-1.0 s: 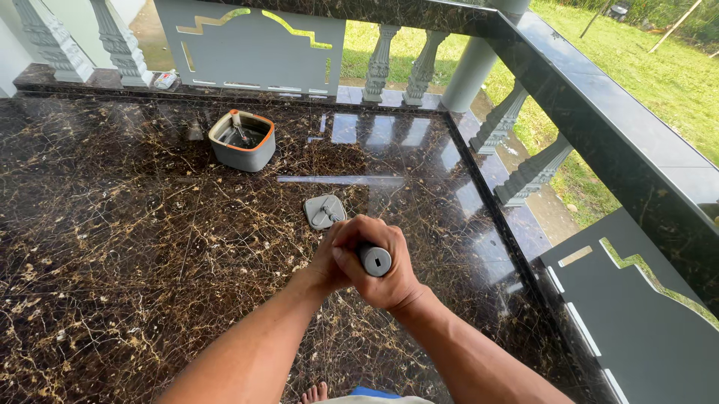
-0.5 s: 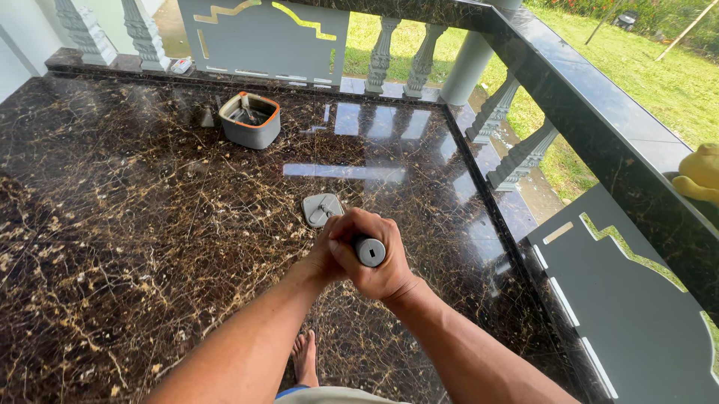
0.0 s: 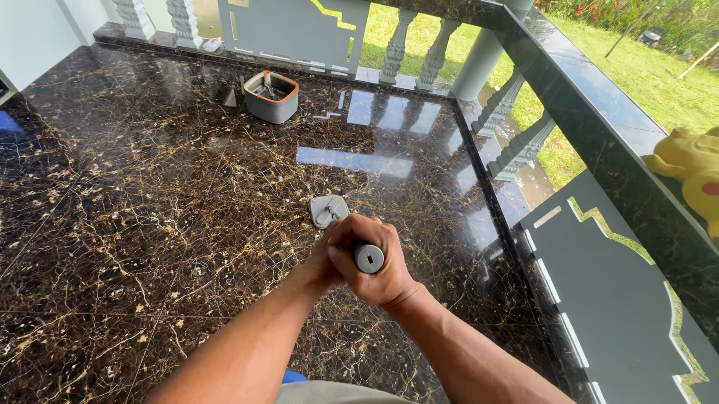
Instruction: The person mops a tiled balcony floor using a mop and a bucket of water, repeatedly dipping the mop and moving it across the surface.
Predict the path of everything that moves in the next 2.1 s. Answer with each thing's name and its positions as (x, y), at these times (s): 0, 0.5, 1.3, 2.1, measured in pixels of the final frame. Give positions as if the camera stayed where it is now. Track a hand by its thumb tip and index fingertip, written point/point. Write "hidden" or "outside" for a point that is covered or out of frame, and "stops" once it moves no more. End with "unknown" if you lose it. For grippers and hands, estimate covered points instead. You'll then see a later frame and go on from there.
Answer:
gray flat-head mop: (336, 220) (307, 296) (307, 323) (340, 142)
left hand: (372, 258)/(367, 248) (355, 332)/(354, 315) (338, 371)/(337, 358) (352, 187)/(355, 177)
right hand: (335, 252)/(339, 245) (294, 379)/(300, 367) outside/(286, 401) (331, 161)/(334, 156)

